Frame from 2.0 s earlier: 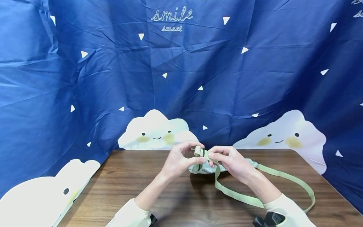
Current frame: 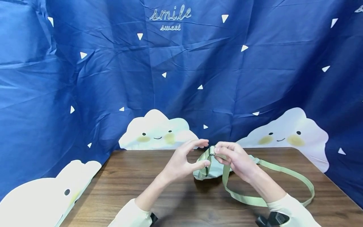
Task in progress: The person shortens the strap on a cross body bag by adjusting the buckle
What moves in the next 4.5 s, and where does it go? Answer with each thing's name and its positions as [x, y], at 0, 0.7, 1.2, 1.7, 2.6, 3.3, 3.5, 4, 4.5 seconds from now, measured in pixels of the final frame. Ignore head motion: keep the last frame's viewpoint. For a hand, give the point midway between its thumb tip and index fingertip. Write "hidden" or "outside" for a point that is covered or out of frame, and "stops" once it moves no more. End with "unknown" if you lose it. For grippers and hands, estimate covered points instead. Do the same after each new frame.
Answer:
left hand: [212, 152] [212, 157] [211, 156] [208, 154] [212, 160] [210, 160] [208, 160] [212, 155] [209, 157]
right hand: [220, 153] [217, 160] [216, 159] [216, 157] [215, 160] [232, 143] [232, 143] [212, 158] [215, 159]

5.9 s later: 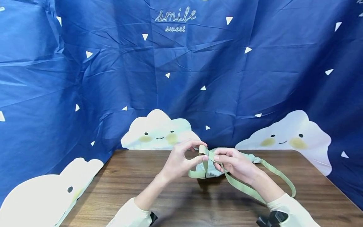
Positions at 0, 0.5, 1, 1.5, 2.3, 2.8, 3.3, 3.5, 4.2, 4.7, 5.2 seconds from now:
light green crossbody bag: [213, 170] [214, 170] [213, 170] [213, 172] [219, 165] [216, 172] stops
left hand: [211, 153] [211, 154] [211, 152] [213, 155] [213, 161] [215, 156] [212, 156] [213, 157] [214, 159] [214, 158] [212, 156]
right hand: [219, 160] [219, 161] [216, 159] [216, 159] [232, 148] [217, 160] [219, 160] [218, 160] [217, 160] [219, 160] [220, 160]

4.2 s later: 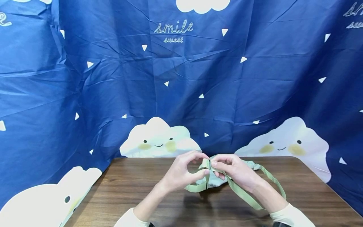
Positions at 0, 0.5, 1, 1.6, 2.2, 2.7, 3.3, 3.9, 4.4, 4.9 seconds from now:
light green crossbody bag: [214, 179] [215, 178] [214, 177] [216, 180] [219, 177] [221, 172] [223, 167] [211, 174] stops
left hand: [213, 166] [213, 165] [211, 163] [214, 167] [214, 169] [218, 175] [200, 171] [215, 165] [213, 166] [209, 162]
right hand: [216, 166] [217, 166] [219, 166] [216, 166] [221, 161] [231, 155] [246, 147] [216, 167] [217, 168] [219, 166]

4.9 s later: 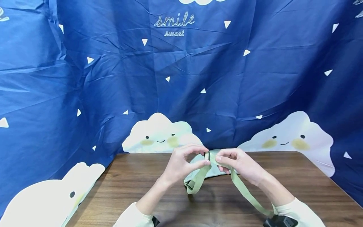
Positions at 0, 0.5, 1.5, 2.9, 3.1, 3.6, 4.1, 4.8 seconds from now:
right hand: [222, 162] [220, 163] [222, 161] [226, 157] [234, 151] [226, 158] [223, 165] [224, 164]

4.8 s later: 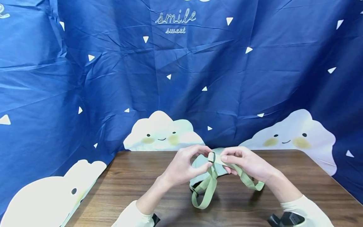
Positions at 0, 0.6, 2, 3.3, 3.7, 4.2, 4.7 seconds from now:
left hand: [216, 159] [218, 162] [220, 166] [217, 159] [214, 160] stops

